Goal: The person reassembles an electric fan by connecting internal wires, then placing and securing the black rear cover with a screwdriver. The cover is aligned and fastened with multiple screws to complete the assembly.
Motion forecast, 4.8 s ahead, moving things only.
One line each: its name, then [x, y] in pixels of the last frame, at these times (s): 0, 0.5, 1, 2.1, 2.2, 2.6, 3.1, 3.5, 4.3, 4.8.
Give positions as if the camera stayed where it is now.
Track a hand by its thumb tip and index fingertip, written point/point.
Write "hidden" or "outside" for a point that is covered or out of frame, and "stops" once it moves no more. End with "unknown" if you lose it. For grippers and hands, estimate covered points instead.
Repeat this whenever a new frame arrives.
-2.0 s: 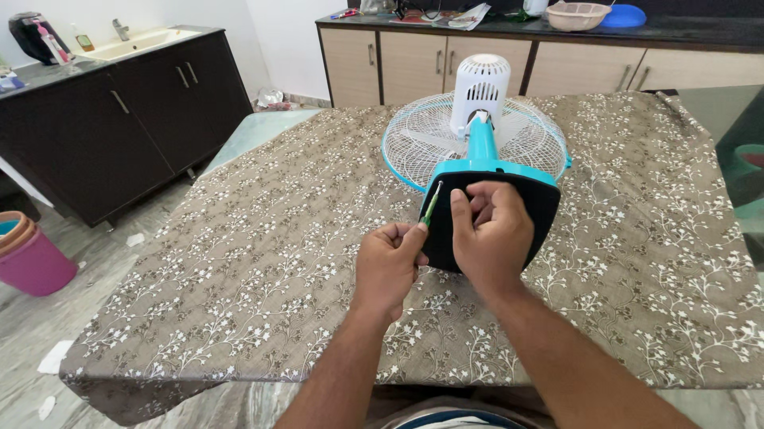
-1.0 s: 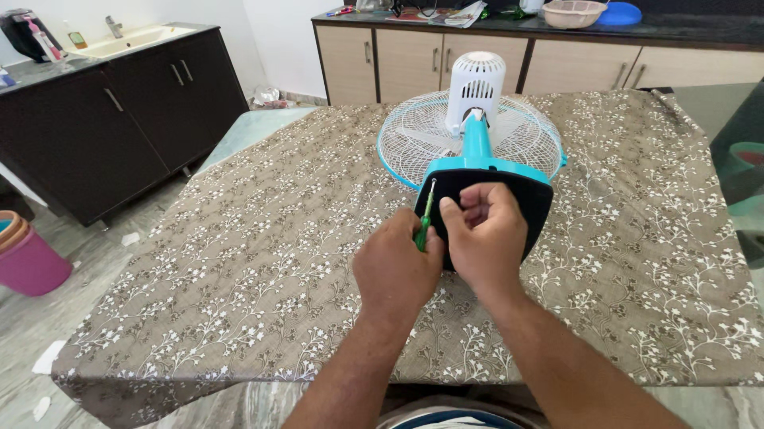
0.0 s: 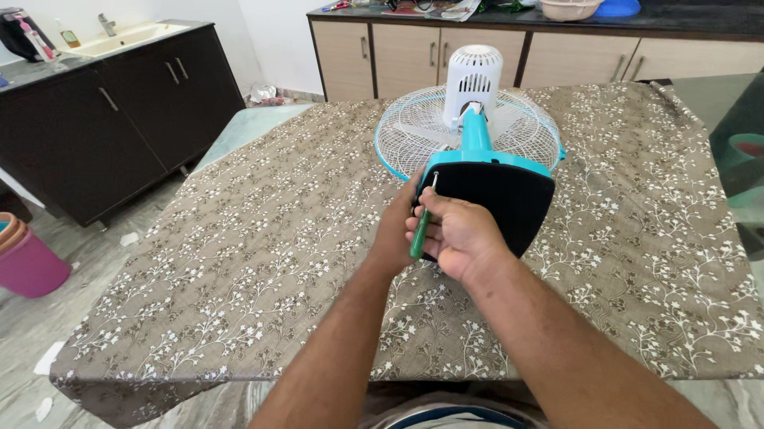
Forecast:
green-handled screwdriver: [424, 218] [432, 220] [433, 225] [426, 223] [428, 223] [447, 243] [431, 307] [428, 306] [443, 305] [456, 306]
small silver screw: hidden hidden hidden hidden hidden hidden hidden hidden [395, 306] [440, 293]
left hand: [431, 212]/[426, 172] [421, 207]/[422, 181] [426, 210]/[420, 177] [423, 202]/[429, 187] [426, 211]/[420, 178] [423, 228]/[413, 188] [341, 284]/[334, 273] [295, 302]/[290, 302] [411, 302]/[411, 301] [437, 298]/[438, 298]
right hand: [428, 191]/[421, 204] [438, 188]/[432, 200] [437, 190]/[427, 200] [432, 185]/[424, 195] [429, 187]/[422, 193] [443, 204]/[435, 218] [426, 304]/[446, 300] [427, 307]/[448, 308] [435, 308]/[442, 271] [448, 304]/[443, 289]

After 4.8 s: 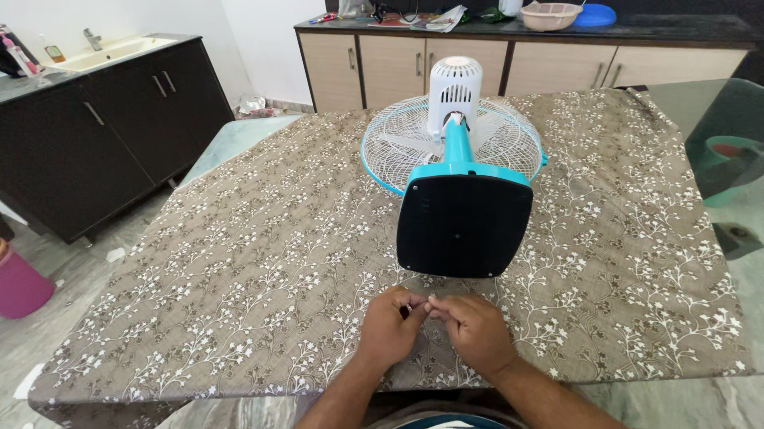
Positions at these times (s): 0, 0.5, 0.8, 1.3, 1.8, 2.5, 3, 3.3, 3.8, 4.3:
green-handled screwdriver: [446, 315] [460, 315] [460, 315] [460, 315] [460, 315] [459, 314] [538, 248] [537, 235] [535, 231] [533, 229]
small silver screw: [429, 303] [497, 247] [530, 208] [533, 197] [530, 191] [526, 195] stops
left hand: [427, 308]/[428, 307] [411, 266]/[379, 240] [412, 266]/[405, 240] [415, 268]/[407, 241] [416, 269]/[411, 249] [416, 269]/[411, 247] [482, 216]/[458, 169] [515, 208]/[487, 159] stops
right hand: [438, 313]/[432, 299] [497, 252]/[498, 245] [528, 212]/[532, 206] [526, 198]/[540, 191] [522, 194]/[521, 173] [457, 323]/[462, 294] [529, 260]/[535, 255] [531, 242]/[535, 238] [530, 239]/[531, 241] [530, 232]/[525, 236]

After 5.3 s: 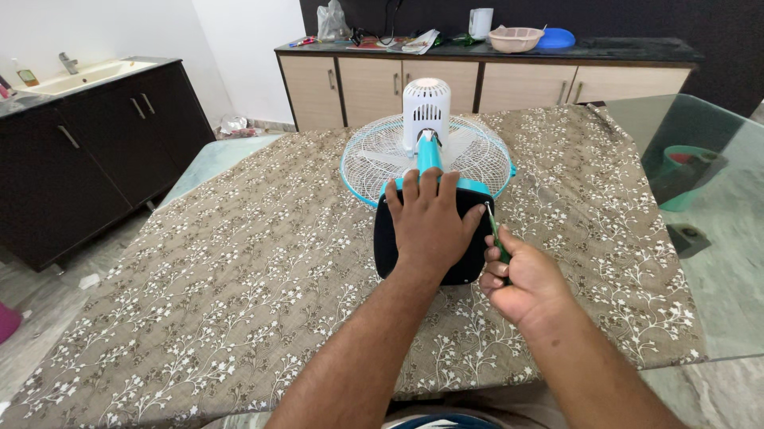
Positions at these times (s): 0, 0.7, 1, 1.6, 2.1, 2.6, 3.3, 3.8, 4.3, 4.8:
green-handled screwdriver: [499, 243] [497, 244] [494, 240] [493, 243] [492, 246] [491, 245] [474, 301] [473, 302] stops
left hand: [479, 212]/[452, 176] [479, 215]/[454, 177] [479, 212]/[453, 175] [474, 216]/[452, 174] [473, 216]/[450, 175] [473, 218]/[451, 177] [395, 257]/[356, 220] [388, 282]/[380, 275] [391, 276]/[384, 274] [387, 275]/[377, 271]
right hand: [505, 230]/[494, 242] [499, 225]/[490, 237] [499, 220]/[486, 228] [494, 218]/[486, 228] [490, 219]/[486, 229] [490, 223]/[484, 227] [476, 281]/[458, 284] [470, 306]/[474, 299] [474, 303]/[476, 298] [472, 299]/[470, 295]

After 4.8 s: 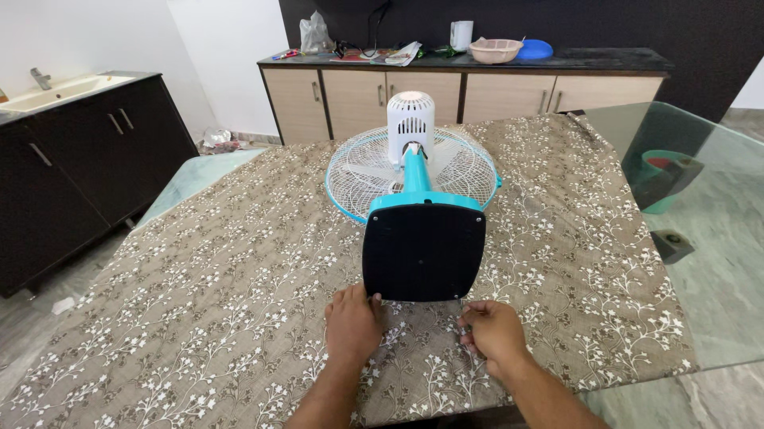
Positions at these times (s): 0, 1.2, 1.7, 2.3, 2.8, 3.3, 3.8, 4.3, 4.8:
green-handled screwdriver: [467, 325] [472, 334] [469, 332] [472, 334] [404, 324] [395, 316] [394, 319] [395, 319] [388, 321]
right hand: [465, 316]/[463, 312] [462, 316]/[465, 311] [465, 317]/[464, 309] [468, 317]/[466, 313] [403, 336]/[405, 314] [394, 319]/[392, 312] [389, 325]/[393, 327] [388, 325]/[394, 327] [385, 321]/[385, 332]

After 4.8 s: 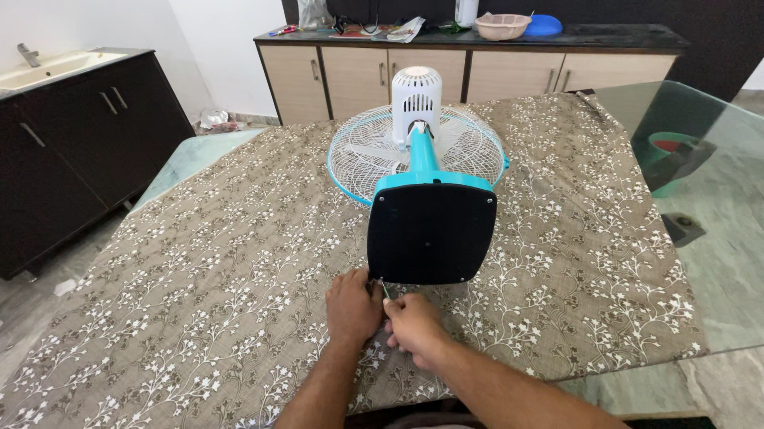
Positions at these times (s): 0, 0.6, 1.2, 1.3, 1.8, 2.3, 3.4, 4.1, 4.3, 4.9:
green-handled screwdriver: [389, 303] [388, 299] [390, 299] [390, 300] [390, 300] [391, 299] [390, 298] [390, 299] [390, 298] [487, 307]
right hand: [386, 303]/[386, 314] [389, 300]/[387, 312] [388, 302]/[389, 314] [387, 302]/[389, 313] [386, 301]/[386, 313] [396, 293]/[388, 309] [393, 296]/[384, 309] [391, 297]/[387, 313] [396, 296]/[386, 310] [478, 305]/[488, 311]

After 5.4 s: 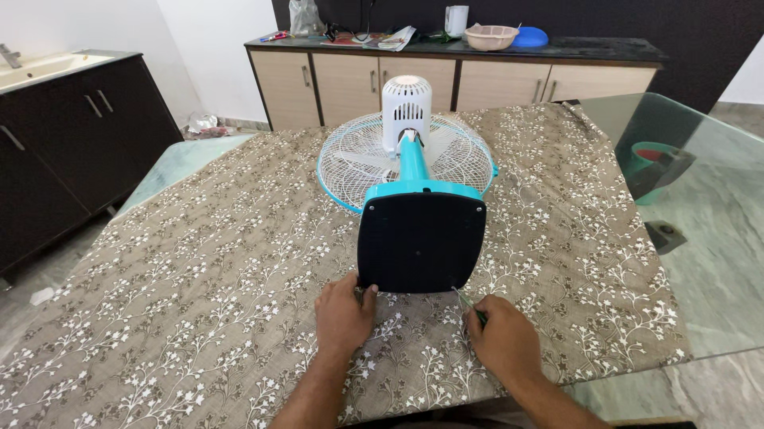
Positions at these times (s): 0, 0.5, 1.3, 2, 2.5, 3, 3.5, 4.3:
green-handled screwdriver: [476, 313] [473, 311] [474, 312] [466, 305] [470, 272] [492, 238] [501, 247] [505, 245]
left hand: [373, 287]/[364, 278] [373, 288]/[367, 280] [376, 288]/[366, 287] [374, 287]/[364, 281] [378, 291]/[368, 280] [383, 289]/[361, 259] [409, 234]/[357, 183] [400, 236]/[358, 193]
right hand: [470, 312]/[480, 316] [467, 309]/[475, 318] [462, 309]/[474, 312] [468, 308]/[465, 314] [471, 278]/[469, 280] [489, 245]/[495, 241] [490, 244]/[497, 241] [495, 241]/[501, 238]

